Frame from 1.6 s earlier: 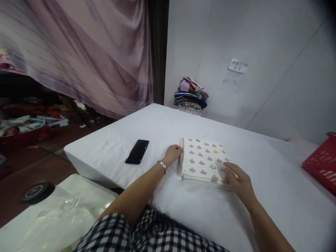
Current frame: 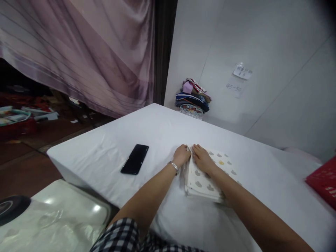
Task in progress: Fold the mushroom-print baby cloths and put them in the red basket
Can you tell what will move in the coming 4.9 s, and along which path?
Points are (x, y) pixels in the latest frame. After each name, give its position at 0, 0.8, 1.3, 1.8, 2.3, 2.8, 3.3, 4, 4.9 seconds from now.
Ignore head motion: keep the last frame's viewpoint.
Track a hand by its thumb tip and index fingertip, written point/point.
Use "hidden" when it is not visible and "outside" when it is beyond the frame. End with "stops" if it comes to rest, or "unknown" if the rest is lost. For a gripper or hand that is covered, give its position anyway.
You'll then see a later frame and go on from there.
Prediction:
folded white mushroom-print cloth stack: (210, 173) (208, 174) (209, 174) (208, 173) (211, 173) (208, 172) (211, 173) (213, 174) (219, 180)
left hand: (190, 153)/(188, 149) (188, 150)/(185, 148) (188, 148)/(186, 148) (187, 150)/(184, 147) (188, 150)/(185, 146) (192, 153)/(188, 157) (190, 161)/(184, 157) (197, 161)/(188, 157) (203, 168)/(202, 164)
right hand: (194, 156)/(190, 148) (191, 149)/(189, 146) (191, 150)/(189, 146) (209, 156)/(210, 150) (223, 164)/(224, 157) (214, 175)/(213, 165) (222, 172)/(221, 163) (234, 170)/(229, 175) (239, 174)/(236, 172)

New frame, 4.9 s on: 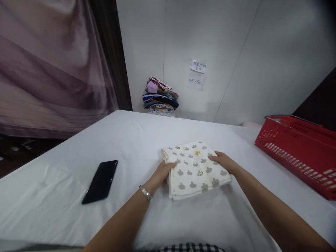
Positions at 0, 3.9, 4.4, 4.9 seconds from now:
folded white mushroom-print cloth stack: (194, 169) (315, 138) hidden hidden
right hand: (208, 158)/(207, 156) (321, 141)/(335, 132) (332, 124)/(327, 123) (230, 185)/(223, 188)

